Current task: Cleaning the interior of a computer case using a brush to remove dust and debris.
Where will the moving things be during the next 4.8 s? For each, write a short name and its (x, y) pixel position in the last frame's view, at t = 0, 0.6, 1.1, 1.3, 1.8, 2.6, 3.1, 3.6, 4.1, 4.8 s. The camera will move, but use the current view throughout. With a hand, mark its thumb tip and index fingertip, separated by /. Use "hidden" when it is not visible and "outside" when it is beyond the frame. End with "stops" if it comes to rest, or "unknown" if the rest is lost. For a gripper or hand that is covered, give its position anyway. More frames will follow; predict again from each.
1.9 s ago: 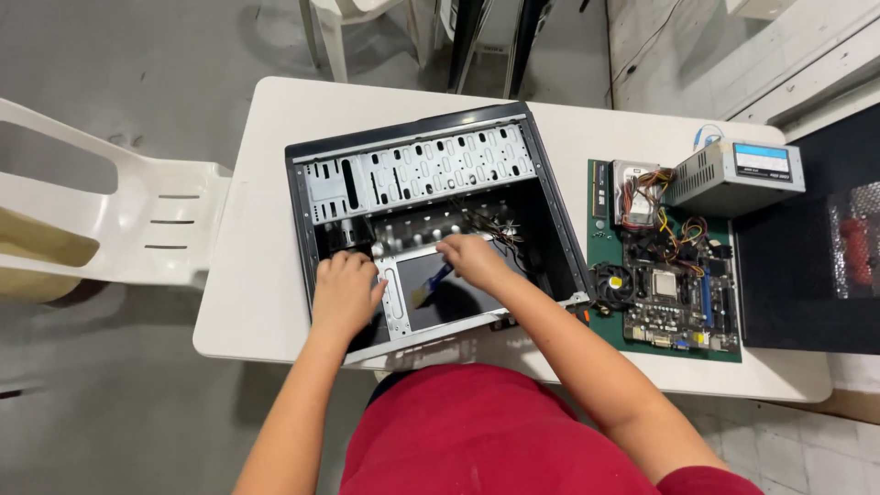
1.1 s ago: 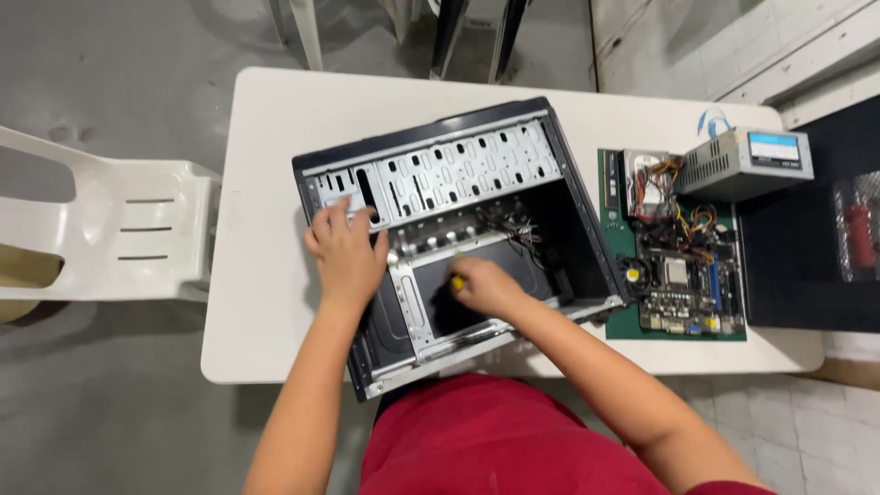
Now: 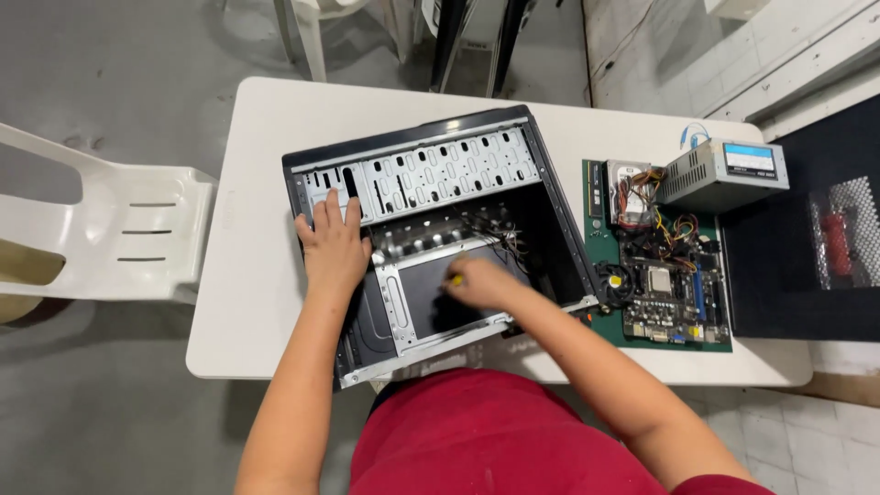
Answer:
blue and yellow handled brush: (454, 282) (464, 280) (440, 312) (431, 280) (432, 278) (439, 288) (446, 299) (439, 265) (440, 289) (439, 275)
right hand: (445, 285)/(446, 280) (490, 277)/(482, 272) (453, 293)/(449, 291) (451, 273)/(447, 270) (453, 276)/(446, 270) (460, 283)/(452, 276) (463, 290)/(454, 283) (461, 266)/(455, 259) (460, 290)/(451, 282) (457, 275)/(452, 268)

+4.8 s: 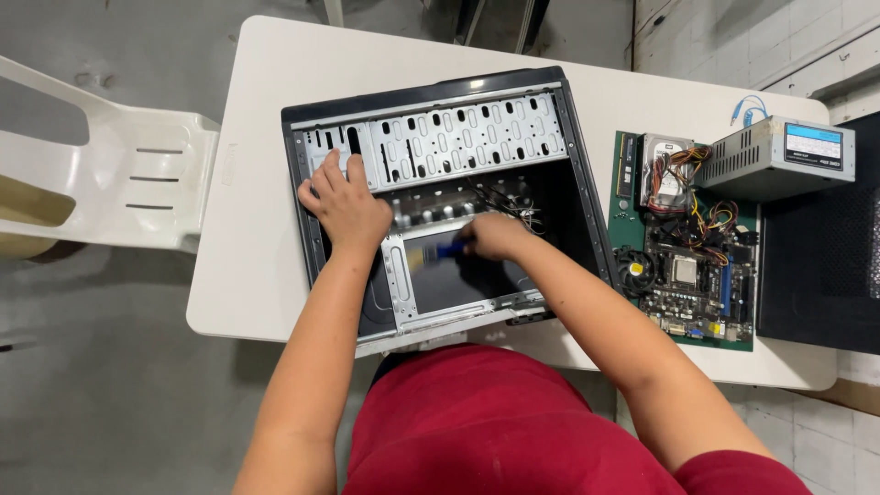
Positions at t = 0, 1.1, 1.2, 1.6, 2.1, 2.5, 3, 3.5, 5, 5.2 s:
blue and yellow handled brush: (445, 250) (449, 272) (445, 267) (461, 234) (466, 255) (461, 254) (457, 253) (445, 262) (469, 262) (454, 268)
left hand: (359, 207)/(357, 162) (356, 208)/(355, 163) (357, 209)/(354, 164) (357, 209)/(354, 165) (357, 206)/(354, 165) (357, 206)/(355, 165) (358, 206)/(355, 165) (358, 207)/(356, 166) (437, 160)/(422, 138) (437, 158)/(422, 138)
right hand: (464, 251)/(460, 243) (467, 259)/(460, 248) (460, 248)/(457, 236) (451, 243)/(457, 240) (451, 256)/(456, 257) (443, 267)/(455, 260) (440, 265)/(447, 256) (429, 255)/(435, 255) (464, 271)/(478, 268) (434, 279)/(433, 274)

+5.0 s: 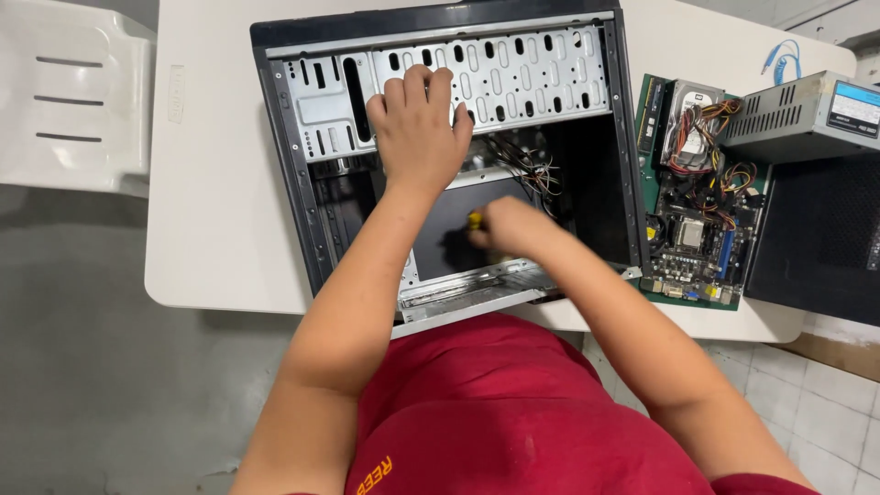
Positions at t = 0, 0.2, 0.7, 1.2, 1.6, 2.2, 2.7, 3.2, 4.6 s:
blue and yellow handled brush: (478, 228) (470, 242) (479, 234) (485, 190) (500, 196) (509, 235) (546, 200) (578, 183) (582, 182)
bundle of thin case wires: (529, 168) (529, 168) (529, 168) (529, 168) (529, 168) (529, 168) (529, 168) (512, 158) (431, 188)
left hand: (458, 110)/(442, 81) (459, 108)/(443, 80) (506, 230)/(473, 244) (476, 207)/(475, 184) (480, 219)/(482, 202) (497, 239)/(498, 233) (558, 167)/(558, 199) (555, 184)/(567, 154) (471, 227)/(491, 202)
right hand: (473, 238)/(488, 234) (448, 255)/(446, 248) (491, 272)/(481, 239) (601, 179)/(594, 171) (612, 179)/(605, 173) (611, 177)/(604, 173) (567, 210)/(576, 205) (574, 197)/(585, 201) (576, 194)/(585, 192)

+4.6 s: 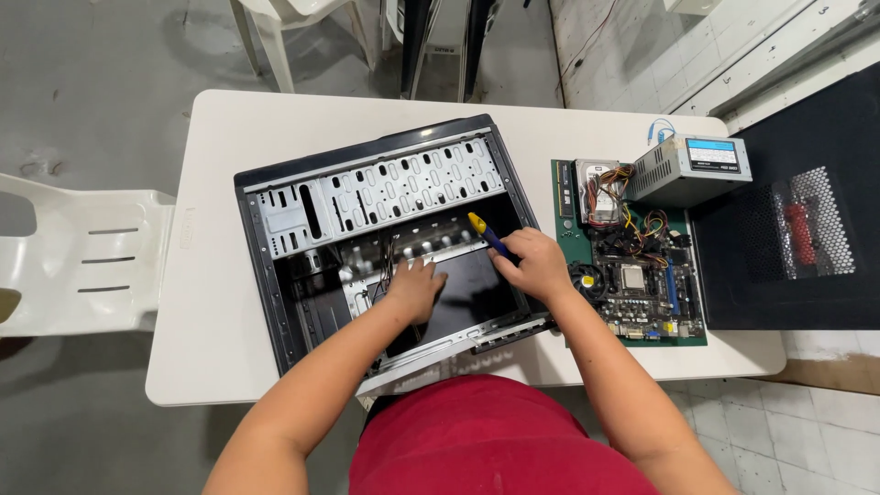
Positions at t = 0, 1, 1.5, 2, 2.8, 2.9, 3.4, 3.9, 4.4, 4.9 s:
blue and yellow handled brush: (495, 242) (470, 266) (475, 253) (469, 272) (482, 300) (473, 273) (466, 255) (472, 268) (481, 295) (479, 278)
left hand: (428, 299)/(443, 277) (441, 239)/(453, 239) (466, 257)/(466, 248) (461, 279)/(465, 268) (475, 306)/(480, 298) (469, 279)/(469, 272) (460, 264)/(462, 254) (465, 274)/(468, 267) (474, 298)/(478, 291) (469, 283)/(475, 275)
right hand: (493, 252)/(500, 249) (489, 268)/(492, 260) (492, 251)/(492, 248) (507, 234)/(506, 238) (522, 226)/(519, 229) stops

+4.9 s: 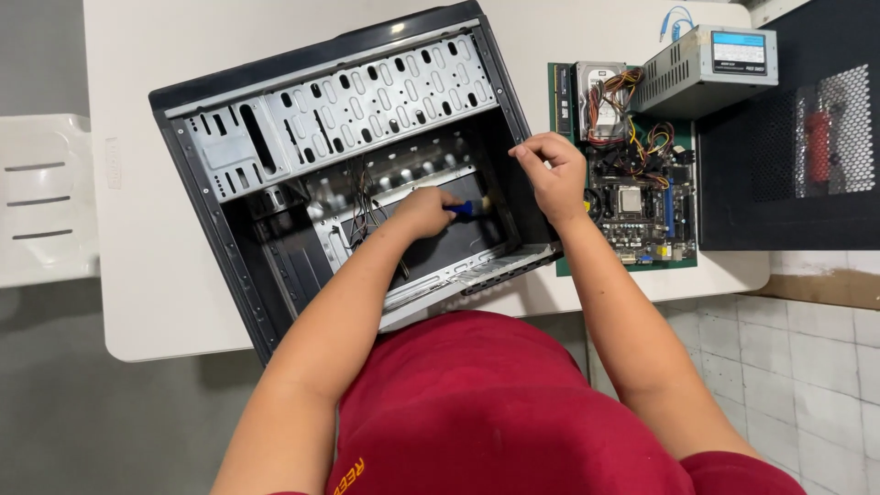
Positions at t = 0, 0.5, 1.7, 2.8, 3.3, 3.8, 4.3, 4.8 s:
blue and yellow handled brush: (463, 208) (463, 201) (469, 211) (454, 188) (457, 184) (472, 228) (456, 176) (456, 182)
left hand: (453, 214)/(459, 204) (454, 206)/(460, 198) (458, 216)/(465, 208) (445, 202)/(455, 187) (450, 201)/(456, 191) (459, 230)/(471, 224) (442, 190)/(454, 174) (443, 199)/(453, 186)

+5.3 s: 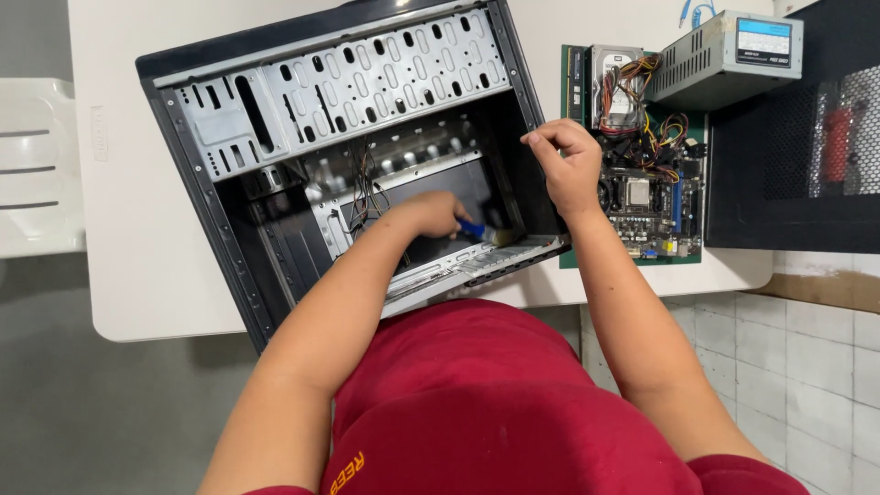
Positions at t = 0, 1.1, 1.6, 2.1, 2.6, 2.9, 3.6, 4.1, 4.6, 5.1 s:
blue and yellow handled brush: (472, 228) (456, 185) (459, 189) (456, 193) (457, 208) (452, 179) (453, 191) (442, 182) (471, 143) (447, 161)
left hand: (461, 227)/(466, 224) (442, 187)/(445, 182) (445, 196)/(449, 189) (441, 193)/(443, 190) (443, 207)/(448, 202) (440, 187)/(445, 180) (439, 198)/(444, 190) (442, 189)/(441, 177) (396, 184)/(394, 173) (365, 185)/(365, 186)
right hand: (530, 130)/(525, 137) (531, 128)/(524, 134) (530, 128)/(525, 135) (531, 128)/(524, 135) (531, 126)/(523, 133) (532, 127)/(525, 134) (532, 125)/(525, 132) (455, 210)/(450, 181) (454, 141)/(453, 130) (431, 155)/(432, 145)

